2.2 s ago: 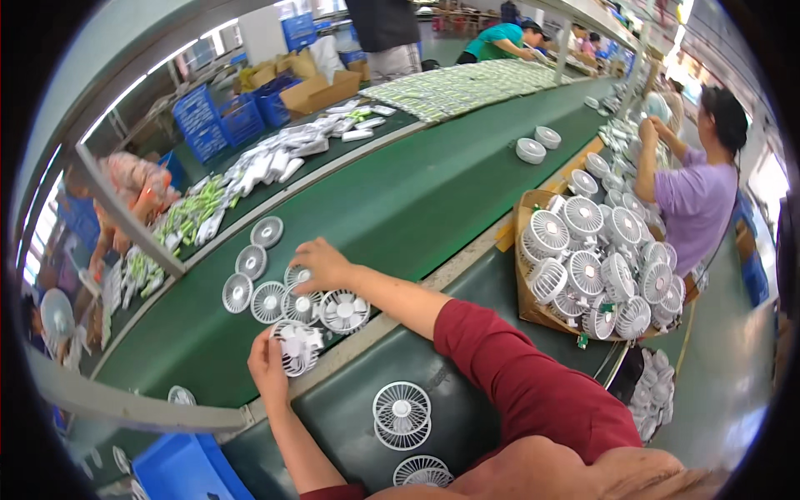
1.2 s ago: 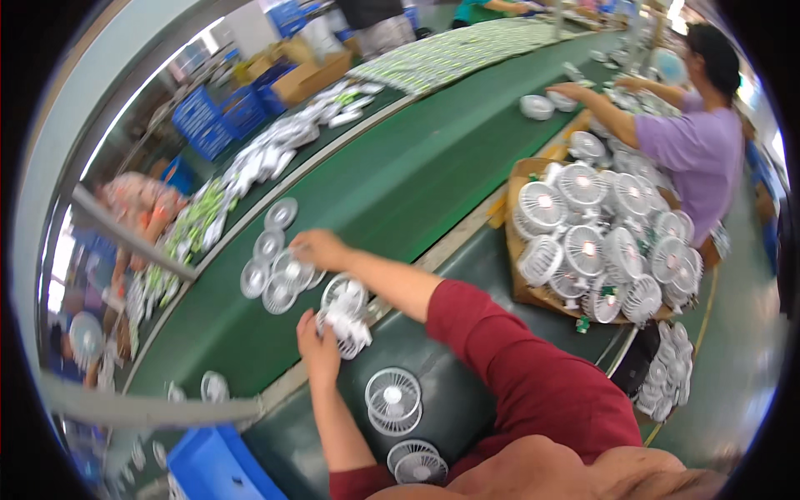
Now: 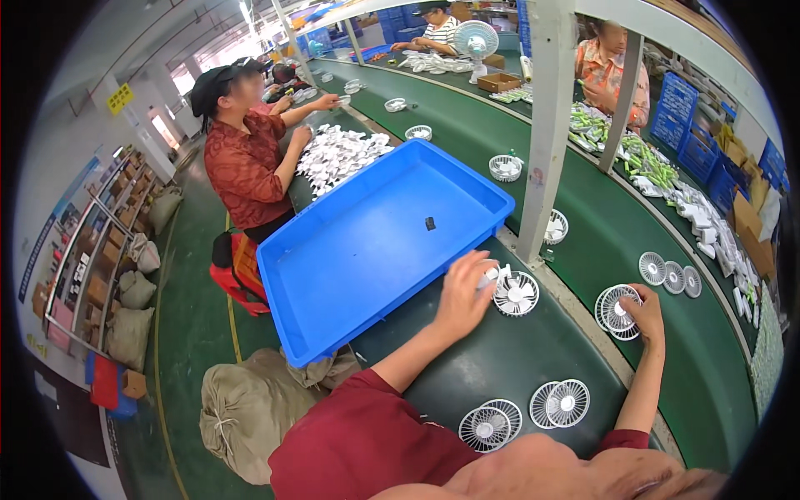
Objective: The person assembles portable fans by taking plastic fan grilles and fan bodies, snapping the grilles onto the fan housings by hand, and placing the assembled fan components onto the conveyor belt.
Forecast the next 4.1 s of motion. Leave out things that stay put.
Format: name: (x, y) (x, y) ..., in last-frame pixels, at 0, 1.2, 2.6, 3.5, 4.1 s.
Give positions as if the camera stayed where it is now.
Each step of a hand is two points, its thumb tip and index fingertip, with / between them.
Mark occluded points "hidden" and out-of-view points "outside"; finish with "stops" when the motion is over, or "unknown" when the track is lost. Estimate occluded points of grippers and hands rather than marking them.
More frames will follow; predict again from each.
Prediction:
white fan body: (552, 226) (552, 226) (552, 226) (599, 287) (569, 313)
round white fan grille: (691, 281) (685, 307) (583, 433) stops
round white fan grille: (672, 278) (671, 321) (649, 357) (589, 391) (600, 399)
round white fan grille: (652, 267) (652, 267) (649, 354) (614, 363) (572, 310)
round white fan grille: (621, 307) (561, 352) (553, 364) stops
round white fan grille: (619, 314) (572, 346) (566, 359) stops
round white fan grille: (614, 314) (574, 340) (569, 348) stops
left hand: (493, 288)/(495, 266) (559, 367)/(566, 356) (598, 332)/(614, 319) (591, 270)/(590, 259) (574, 283)/(596, 296)
right hand: (621, 302)/(623, 292) (663, 298)/(670, 289) (649, 339)/(660, 329) (594, 374)/(615, 358) (562, 336)/(603, 307)

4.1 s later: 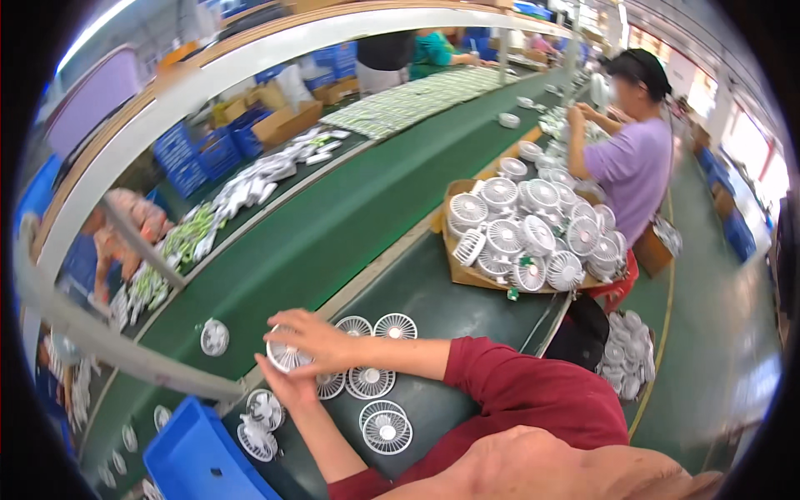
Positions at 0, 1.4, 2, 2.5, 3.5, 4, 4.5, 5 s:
white fan body: (289, 356) (268, 373) (307, 302) (371, 221) stops
white fan body: (214, 336) (214, 336) (214, 336) (259, 296) (294, 336) (296, 341) (304, 332) (306, 329)
round white fan grille: (354, 330) (354, 330) (354, 330) (349, 340) (311, 322) (312, 325) (327, 314) (332, 310)
round white fan grille: (290, 350) (272, 369) (309, 300) (370, 217) stops
left hand: (259, 353)/(274, 331) (289, 376)/(270, 371) (301, 346)/(284, 338) (252, 302)/(239, 306) (267, 340)/(279, 323) (264, 350)/(268, 334) (271, 348)/(259, 337) (261, 354)/(243, 344)
right hand: (298, 371)/(272, 334) (285, 372)/(261, 350) (306, 310)/(308, 283) (348, 340)/(331, 318) (300, 348)/(303, 333) (289, 352)/(279, 321) (286, 345)/(276, 321) (284, 360)/(270, 326)

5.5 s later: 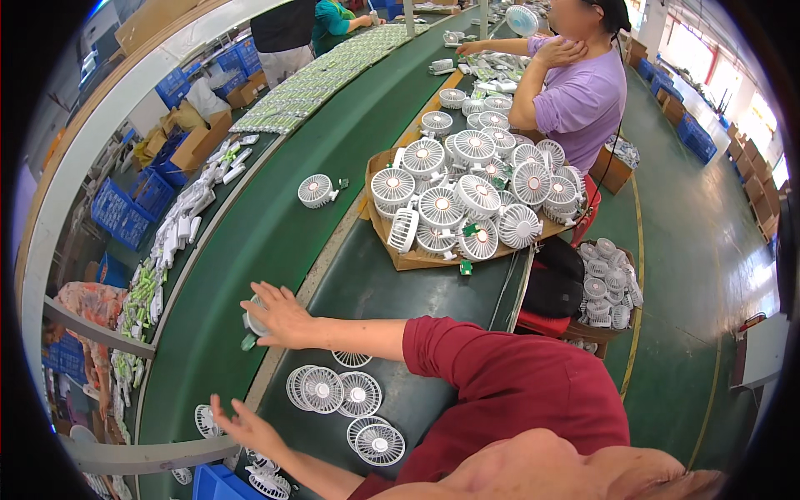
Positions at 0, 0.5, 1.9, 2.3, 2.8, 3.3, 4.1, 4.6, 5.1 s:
white fan body: (269, 484) (259, 459) (222, 399) (245, 393) (249, 395) (243, 397) (255, 396) (264, 322) (301, 230)
white fan body: (258, 317) (285, 243) stops
white fan body: (209, 421) (209, 421) (209, 421) (209, 421) (209, 421) (209, 421) (209, 421) (209, 421) (231, 344)
round white fan grille: (259, 314) (284, 239) stops
round white fan grille: (321, 390) (314, 388) (275, 370) (248, 384) (253, 389) (247, 388) (259, 387) (265, 316) (299, 226)
left hand: (230, 404)/(212, 399) (241, 454)/(227, 449) (210, 416)/(204, 396) (224, 398)/(224, 374) (233, 399)/(233, 375) (249, 400)/(224, 391) (236, 409)/(226, 386) (257, 355)/(239, 351) (243, 324)/(241, 328)
right hand: (257, 347)/(243, 309) (315, 423)/(289, 409) (287, 386)/(267, 365) (265, 406)/(226, 375) (255, 405)/(226, 375) (240, 382)/(228, 378) (268, 415)/(224, 377) (253, 325)/(242, 305) (321, 403)/(285, 391)

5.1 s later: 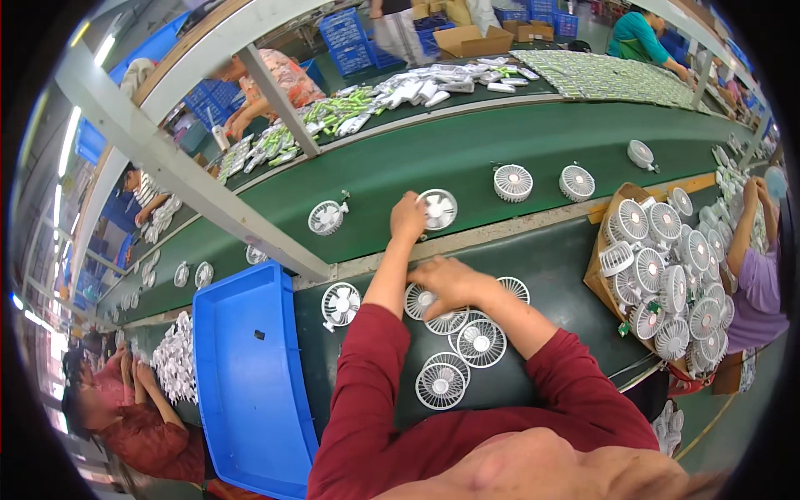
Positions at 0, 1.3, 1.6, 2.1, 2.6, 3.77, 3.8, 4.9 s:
white fan body: (436, 209) (430, 259) (424, 257) (422, 248) (501, 183) (574, 178) stops
white fan body: (326, 217) (326, 217) (326, 217) (326, 217) (379, 199) (417, 253) stops
round white fan grille: (424, 300) (427, 237) (411, 251) (412, 245) (501, 181) (575, 174) stops
round white fan grille: (446, 315) (446, 315) (446, 315) (446, 315) (446, 315) (453, 242) (451, 244) (421, 246)
left hand: (421, 202)/(415, 202) (374, 240)/(398, 229) (365, 242)/(390, 232) (378, 255)/(374, 236) (388, 209)/(368, 198) (389, 235)/(402, 225) (390, 236)/(405, 226) (410, 248)/(411, 234)
right hand: (429, 314)/(411, 279) (410, 248)/(404, 216) (398, 281)/(392, 229) (396, 257)/(388, 226) (467, 212)/(482, 186) (438, 234)/(439, 211) (434, 240)/(437, 211) (426, 260)/(425, 227)

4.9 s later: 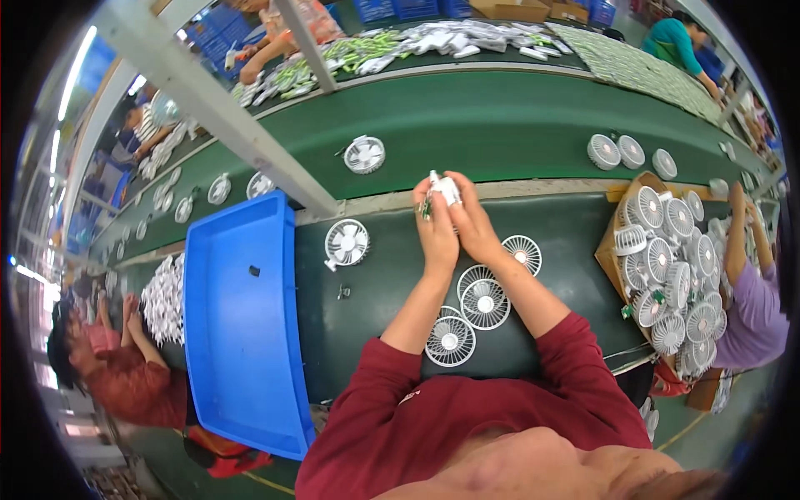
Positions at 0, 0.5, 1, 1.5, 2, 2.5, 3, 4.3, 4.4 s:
white fan body: (346, 242) (346, 242) (346, 242) (346, 242) (346, 242) (346, 242) (359, 236) (366, 247) (367, 246)
white fan body: (440, 194) (546, 137) stops
white fan body: (364, 154) (380, 151) (400, 168) (465, 206) (421, 223) (443, 184) (382, 304) stops
round white fan grille: (520, 256) (520, 256) (521, 244) (468, 204) (438, 208) (448, 177) (384, 301) stops
round white fan grille: (449, 190) (547, 133) stops
round white fan grille: (485, 304) (485, 304) (485, 304) (485, 304) (485, 304) (485, 304) (481, 299) (488, 272) (488, 271)
left hand: (436, 191)/(438, 178) (384, 148)/(363, 138) (382, 157)/(379, 155) (416, 179)/(441, 174) (454, 190)/(452, 179) (401, 241)/(384, 226) (382, 253)/(370, 242) (373, 241)/(360, 234) (374, 240)/(361, 233)
right hand: (451, 206)/(452, 173) (515, 184)/(527, 151) (504, 268)/(504, 223) (446, 229)/(455, 177) (475, 196)/(466, 173) (470, 158)/(472, 130) (466, 278)/(461, 260) (490, 265)/(489, 236) (489, 263)/(489, 235)

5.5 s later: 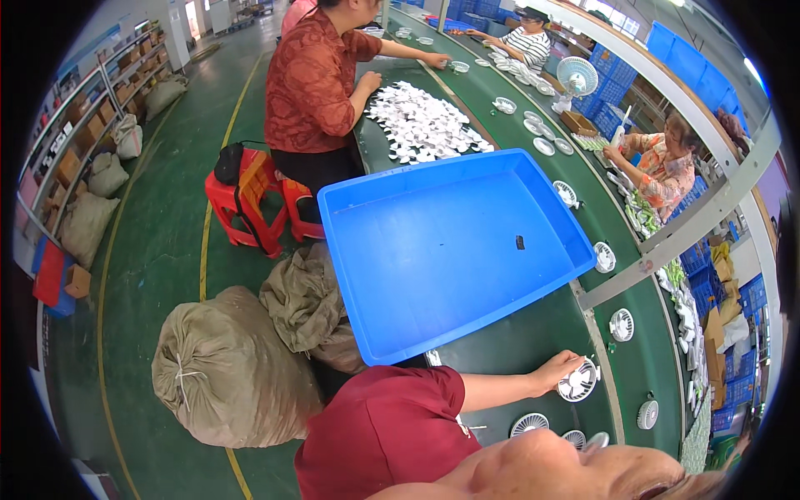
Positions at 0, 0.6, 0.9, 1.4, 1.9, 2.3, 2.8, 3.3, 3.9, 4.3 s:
white fan body: (576, 379) (568, 381) (572, 381) (581, 373) (582, 361) (633, 380) (650, 425) stops
round white fan grille: (596, 442) (573, 382) (577, 383) (586, 376) (587, 365) (636, 381) (651, 424) stops
round white fan grille: (572, 441) (572, 441) (572, 441) (572, 441) (572, 441) (572, 441) (574, 436) (576, 438) (594, 412) (643, 403)
left hand: (581, 359)/(581, 363) (578, 355)/(581, 361) (579, 361)/(584, 367) (583, 385)/(584, 376) (586, 351)/(584, 341) (575, 364)/(576, 357) (570, 371)/(572, 367) (566, 375)/(568, 372) (561, 375)/(565, 374) (554, 377)/(558, 375)
right hand: (591, 443)/(604, 440) (572, 386)/(592, 368) (561, 398)/(592, 371) (598, 387)/(580, 364) (583, 372)/(590, 353) (629, 378)/(642, 376) (568, 422)/(587, 406) (569, 437)/(588, 420) (576, 412)/(596, 397) (611, 400)/(636, 392)

